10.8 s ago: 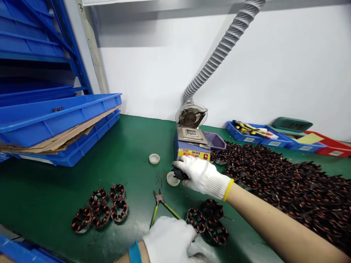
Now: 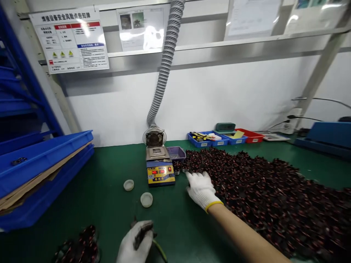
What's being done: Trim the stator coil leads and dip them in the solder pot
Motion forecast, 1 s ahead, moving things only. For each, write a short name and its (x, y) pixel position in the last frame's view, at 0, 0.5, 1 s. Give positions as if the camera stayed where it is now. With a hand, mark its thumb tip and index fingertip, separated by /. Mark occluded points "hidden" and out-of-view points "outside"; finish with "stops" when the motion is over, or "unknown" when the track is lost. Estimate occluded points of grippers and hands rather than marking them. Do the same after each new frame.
black stator with copper windings: hidden (142, 233) (130, 228)
right hand: (190, 186)/(186, 175) (186, 199)/(179, 188) (151, 223)/(148, 231)

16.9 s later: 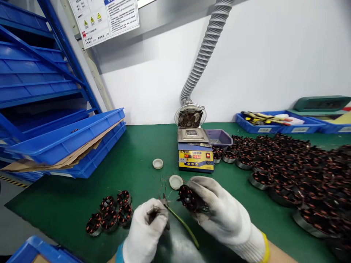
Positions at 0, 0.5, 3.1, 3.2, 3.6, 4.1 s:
black stator with copper windings: (190, 198) (194, 197) (187, 120) (194, 119) (192, 121) (219, 173)
right hand: (200, 204)/(185, 186) (204, 203)/(192, 185) (194, 128)/(190, 125) (194, 126)/(194, 119) (187, 129)/(193, 123) (216, 174)/(214, 162)

